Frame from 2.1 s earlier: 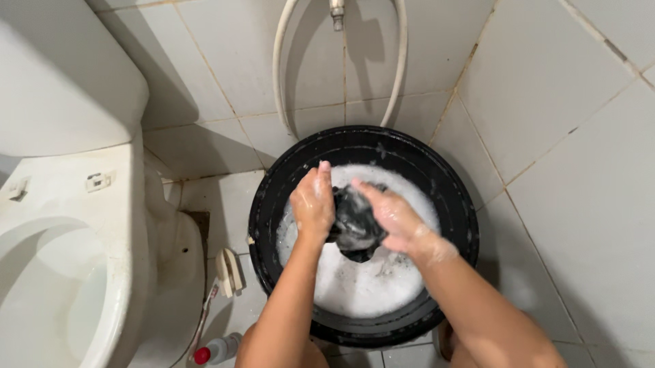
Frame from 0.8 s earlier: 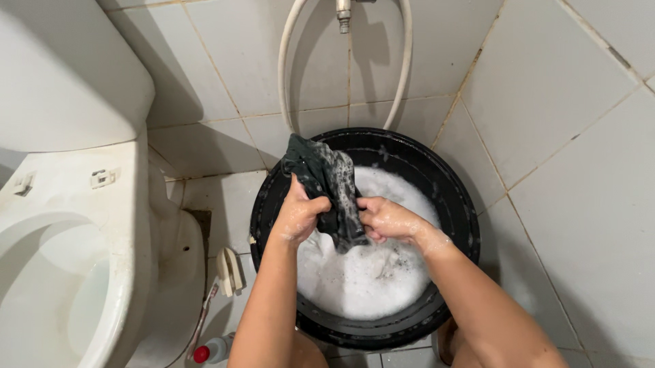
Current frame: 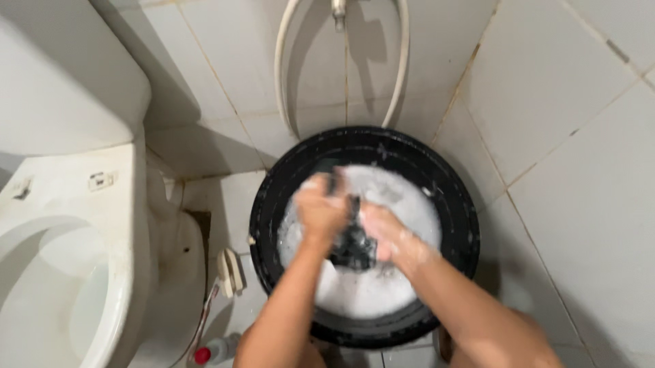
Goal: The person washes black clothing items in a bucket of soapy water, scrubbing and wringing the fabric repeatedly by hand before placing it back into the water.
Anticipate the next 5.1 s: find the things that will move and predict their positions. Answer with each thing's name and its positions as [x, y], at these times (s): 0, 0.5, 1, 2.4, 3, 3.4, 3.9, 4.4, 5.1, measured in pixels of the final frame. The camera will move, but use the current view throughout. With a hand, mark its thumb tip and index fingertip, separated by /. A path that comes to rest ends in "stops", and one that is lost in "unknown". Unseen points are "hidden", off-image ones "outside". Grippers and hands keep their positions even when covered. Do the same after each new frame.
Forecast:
dark wet garment: [351, 233] [353, 189] [402, 186] [364, 218] [330, 196] [336, 204] [364, 218] [336, 196] [341, 223]
left hand: [347, 180]/[336, 185] [302, 168]/[306, 153] [348, 207]/[345, 188] [352, 216]/[358, 220] [286, 172]/[306, 159] [284, 173]/[300, 157] [335, 213]/[333, 193] [346, 181]/[332, 168] [313, 165]/[311, 178]
right hand: [354, 200]/[340, 207] [373, 193]/[354, 177] [472, 140]/[415, 135] [386, 174]/[377, 167] [361, 196]/[348, 168] [377, 186]/[361, 191] [370, 200]/[351, 175] [383, 169]/[359, 178] [364, 193]/[352, 203]

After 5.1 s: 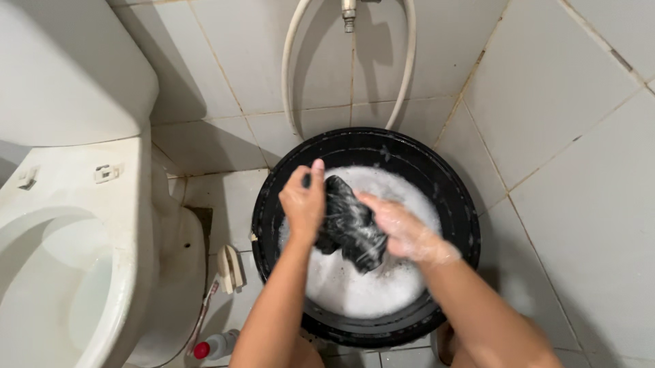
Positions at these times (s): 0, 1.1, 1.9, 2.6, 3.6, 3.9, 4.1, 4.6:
dark wet garment: [346, 222] [355, 251] [338, 218] [377, 195] [373, 223] [358, 248] [364, 250] [350, 224]
left hand: [320, 164]/[318, 177] [346, 173]/[346, 178] [386, 205]/[385, 216] [368, 219]/[361, 204] [354, 179]/[341, 174] [371, 191]/[363, 196] [367, 191]/[362, 199] [318, 165]/[314, 174]
right hand: [369, 193]/[357, 202] [362, 189]/[348, 191] [369, 201]/[359, 201] [398, 151]/[372, 169] [383, 169]/[373, 170] [365, 196]/[354, 200] [371, 196]/[360, 204] [359, 189]/[344, 197]

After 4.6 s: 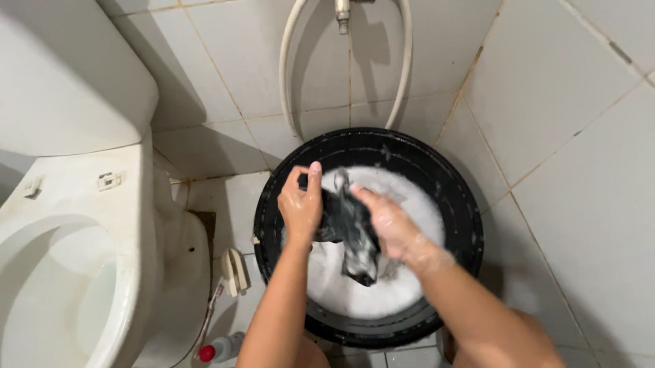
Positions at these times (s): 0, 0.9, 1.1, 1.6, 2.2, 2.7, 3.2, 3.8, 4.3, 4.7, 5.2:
dark wet garment: [348, 225] [343, 226] [351, 210] [350, 222] [373, 203] [369, 206] [364, 213] [363, 197] [342, 215] [360, 235] [374, 223]
left hand: [315, 166]/[312, 175] [297, 176]/[307, 164] [319, 173]/[312, 163] [390, 214]/[380, 212] [346, 231]/[338, 199] [344, 173]/[338, 172] [364, 193]/[354, 185] [355, 202]/[361, 197] [329, 201]/[340, 200] [356, 248]/[365, 210] [331, 242]/[320, 232]
right hand: [356, 189]/[342, 198] [367, 198]/[360, 192] [375, 169]/[365, 174] [370, 197]/[359, 193] [399, 162]/[384, 170] [394, 150]/[362, 163] [362, 184]/[347, 193] [353, 207]/[351, 191] [360, 197]/[366, 187] [386, 184]/[388, 173] [411, 197]/[403, 193]

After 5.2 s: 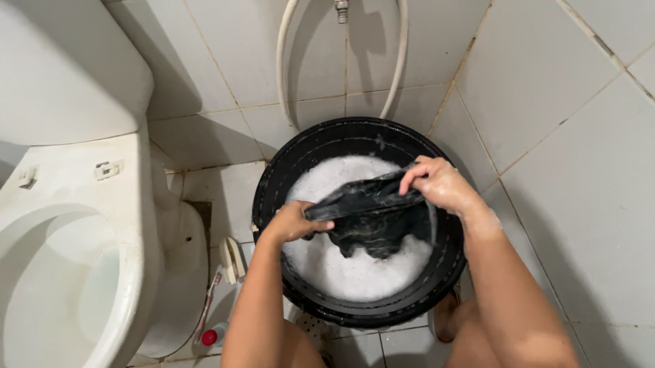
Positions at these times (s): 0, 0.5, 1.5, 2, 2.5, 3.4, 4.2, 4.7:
dark wet garment: [374, 212] [365, 214] [360, 254] [368, 254] [381, 214] hidden [391, 208] [370, 243]
left hand: [332, 230]/[321, 221] [309, 227]/[311, 210] [359, 287]/[350, 259] [325, 256]/[328, 238] [304, 211]/[327, 183] [355, 281]/[356, 271] [336, 210]/[356, 182] [339, 247]/[347, 232]
right hand: [409, 187]/[401, 183] [417, 217]/[410, 174] [372, 260]/[365, 242] [402, 235]/[393, 226] [461, 198]/[438, 184] [383, 260]/[389, 255] [465, 189]/[444, 184] [403, 247]/[396, 236]

